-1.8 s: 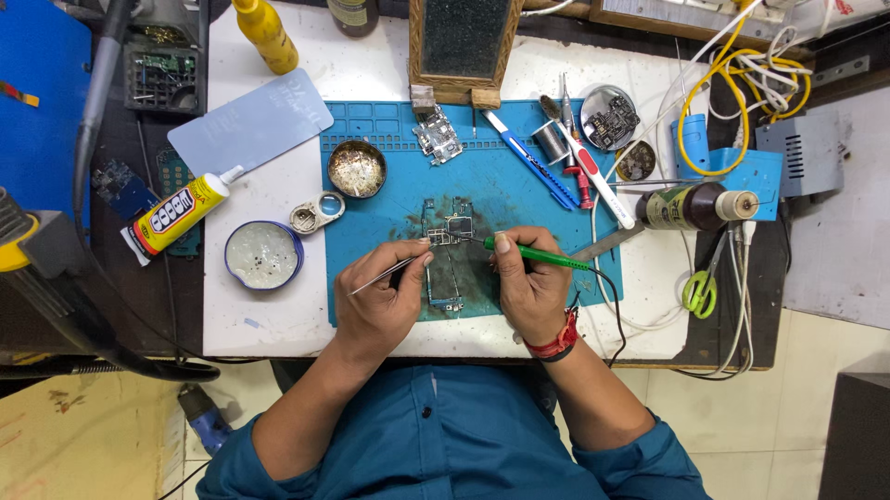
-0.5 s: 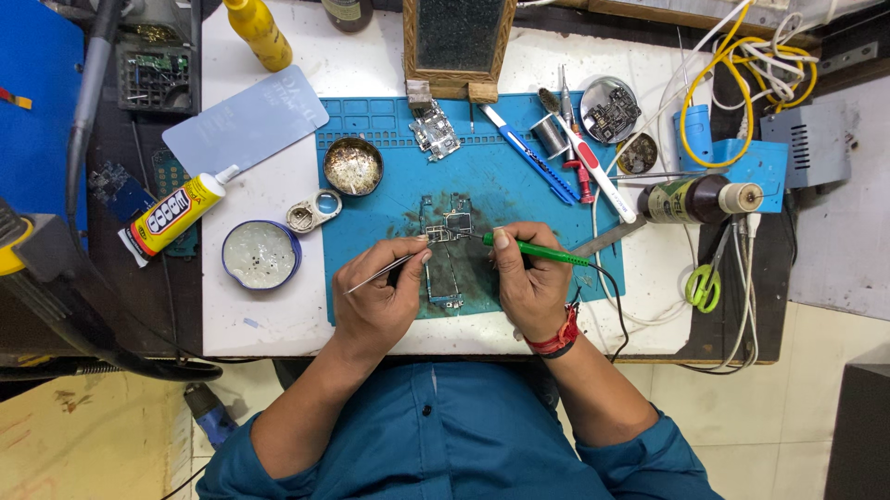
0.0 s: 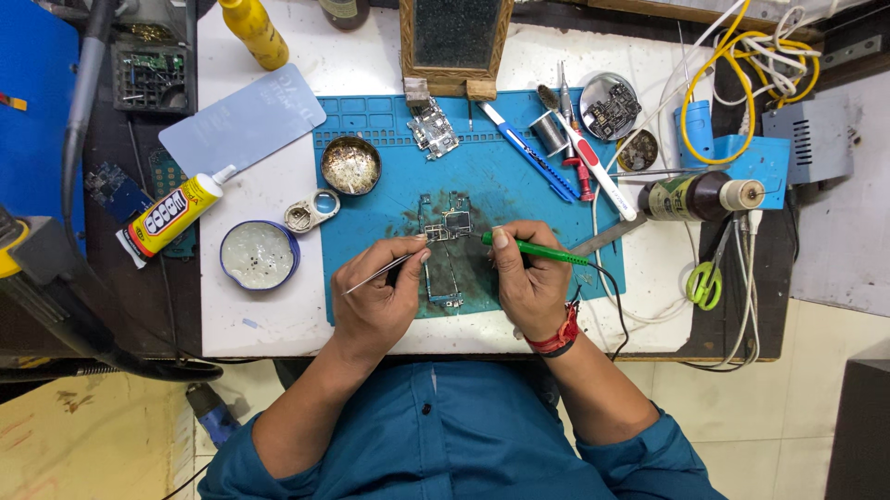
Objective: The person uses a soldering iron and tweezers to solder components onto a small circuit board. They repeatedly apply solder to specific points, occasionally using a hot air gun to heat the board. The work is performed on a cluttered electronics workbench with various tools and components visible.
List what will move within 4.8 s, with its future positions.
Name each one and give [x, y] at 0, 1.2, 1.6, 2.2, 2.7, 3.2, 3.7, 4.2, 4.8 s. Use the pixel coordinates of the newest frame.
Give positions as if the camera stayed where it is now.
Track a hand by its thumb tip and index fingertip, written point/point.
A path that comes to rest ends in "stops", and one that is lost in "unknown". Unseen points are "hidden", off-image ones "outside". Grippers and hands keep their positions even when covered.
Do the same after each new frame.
green soldering iron: [528, 249] [528, 249] [528, 250] [528, 249] [522, 255] [484, 254] [486, 257] [508, 265] [523, 267]
metal tweezers: [387, 269] [387, 270] [388, 270] [388, 271] [371, 270] [353, 274] [353, 278] [377, 274] [386, 271]
left hand: [425, 251]/[420, 244] [426, 253]/[421, 246] [426, 252]/[421, 245] [427, 252]/[422, 248] [418, 253]/[412, 240] [397, 258]/[388, 248] [398, 266]/[389, 254] [423, 256]/[418, 247] [426, 254]/[421, 247]
right hand: [499, 234]/[498, 236] [500, 236]/[499, 238] [500, 235]/[500, 237] [502, 237]/[501, 237] [499, 235]/[495, 217] [455, 271]/[468, 220] [452, 276]/[466, 234] [488, 249]/[495, 234] [489, 248]/[496, 249]

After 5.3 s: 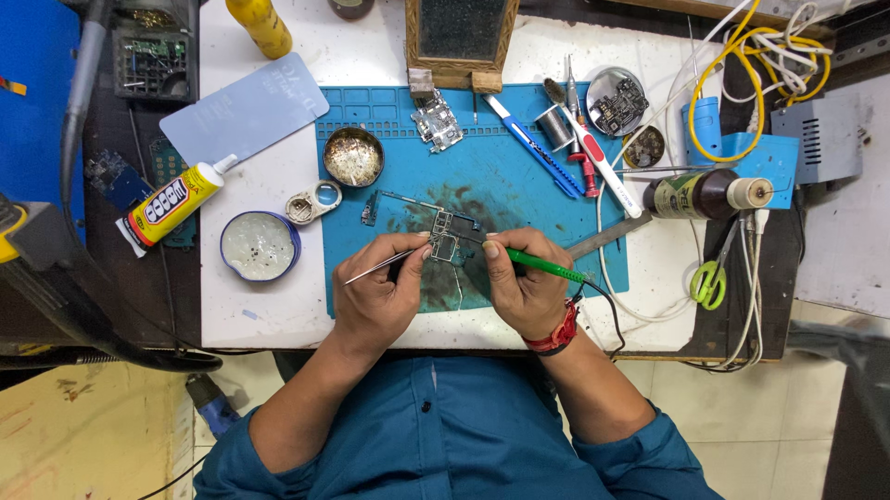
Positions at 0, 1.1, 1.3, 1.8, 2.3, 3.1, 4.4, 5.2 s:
metal tweezers: [385, 262] [386, 264] [387, 262] [386, 262] [385, 262] [386, 262] [382, 263] [189, 309]
left hand: [428, 247]/[423, 240] [426, 249]/[422, 240] [426, 246]/[421, 237] [426, 246]/[421, 237] [425, 246]/[421, 237] [426, 246]/[421, 239] [424, 248]/[420, 239] [233, 275]/[217, 268]

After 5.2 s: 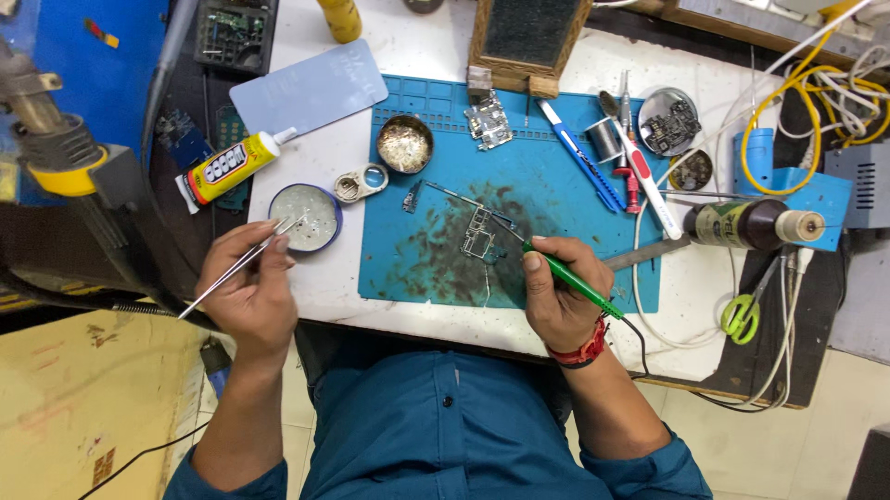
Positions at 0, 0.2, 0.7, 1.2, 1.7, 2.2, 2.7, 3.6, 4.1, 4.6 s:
green soldering iron: [556, 268] [555, 266] [553, 266] [552, 270] [551, 268] [581, 268] [568, 270] [560, 267] stops
metal tweezers: [239, 265] [238, 249] [249, 248] [255, 244] [244, 249] [413, 252] [436, 246] stops
left hand: [284, 239]/[270, 230] [285, 226]/[271, 215] [298, 221]/[287, 213] [300, 219]/[289, 213] [292, 224]/[282, 218] [458, 242]/[454, 230] [472, 237]/[471, 228] stops
right hand: [531, 249]/[540, 241] [529, 248]/[538, 240] [527, 247]/[534, 239] [525, 251]/[533, 240] [524, 250]/[534, 239] [558, 244]/[557, 245] [540, 242]/[542, 247] [532, 240]/[535, 242] stops

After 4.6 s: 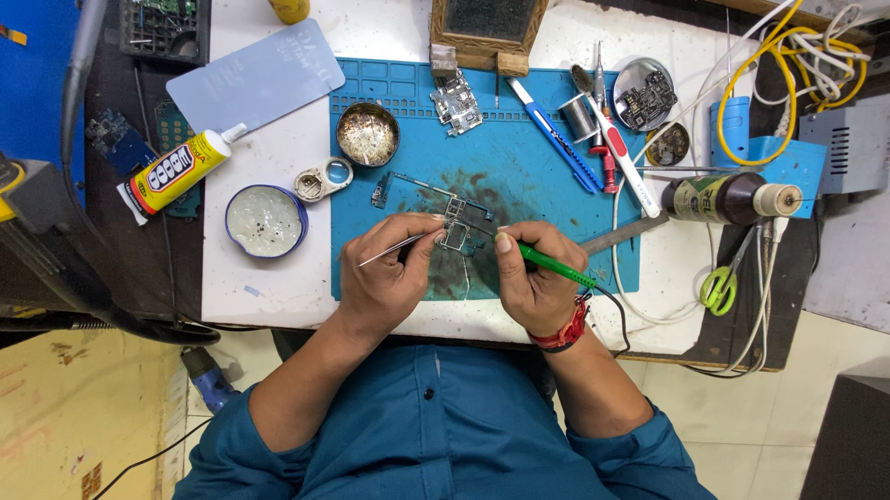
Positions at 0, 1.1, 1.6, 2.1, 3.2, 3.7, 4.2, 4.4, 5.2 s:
green soldering iron: [534, 257] [535, 259] [632, 318] [645, 319] [502, 247] [491, 248] [497, 245] [541, 260] [523, 274]
metal tweezers: [399, 246] [401, 247] [405, 248] [400, 255] [375, 251] [354, 251] [345, 246] [360, 254] [381, 257]
left hand: [439, 231]/[440, 223] [441, 232]/[439, 225] [448, 239]/[441, 227] [448, 244]/[439, 229] [418, 238]/[411, 228] [398, 241]/[387, 226] [388, 235]/[377, 226] [410, 243]/[406, 233] [420, 240]/[417, 226]
right hand: [503, 231]/[507, 234] [503, 235]/[507, 238] [616, 295]/[626, 280] [631, 295]/[633, 293] [484, 268]/[488, 213] [472, 262]/[470, 216] [466, 245]/[493, 195] [520, 244]/[527, 220] [489, 257]/[499, 255]

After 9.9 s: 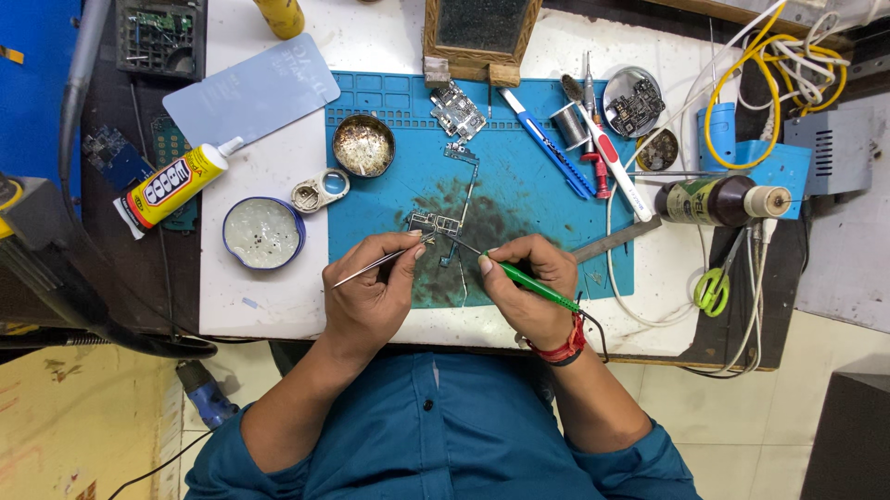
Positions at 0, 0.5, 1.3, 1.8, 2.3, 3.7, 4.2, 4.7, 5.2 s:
green soldering iron: [519, 276] [516, 276] [516, 275] [520, 277] [521, 276] [537, 304] outside outside outside
metal tweezers: [382, 260] [383, 261] [376, 260] [377, 260] [376, 259] [372, 264] [399, 269] [399, 270] [393, 275]
left hand: [420, 248]/[414, 236] [419, 247]/[415, 236] [416, 245]/[412, 236] [416, 243]/[412, 236] [416, 244]/[412, 235] [416, 252]/[410, 240] [440, 260]/[432, 249] stops
right hand: [485, 260]/[496, 259] [486, 260]/[494, 259] [486, 260]/[495, 258] [489, 260]/[498, 258] [488, 259]/[497, 257] [512, 284]/[523, 280] outside outside outside

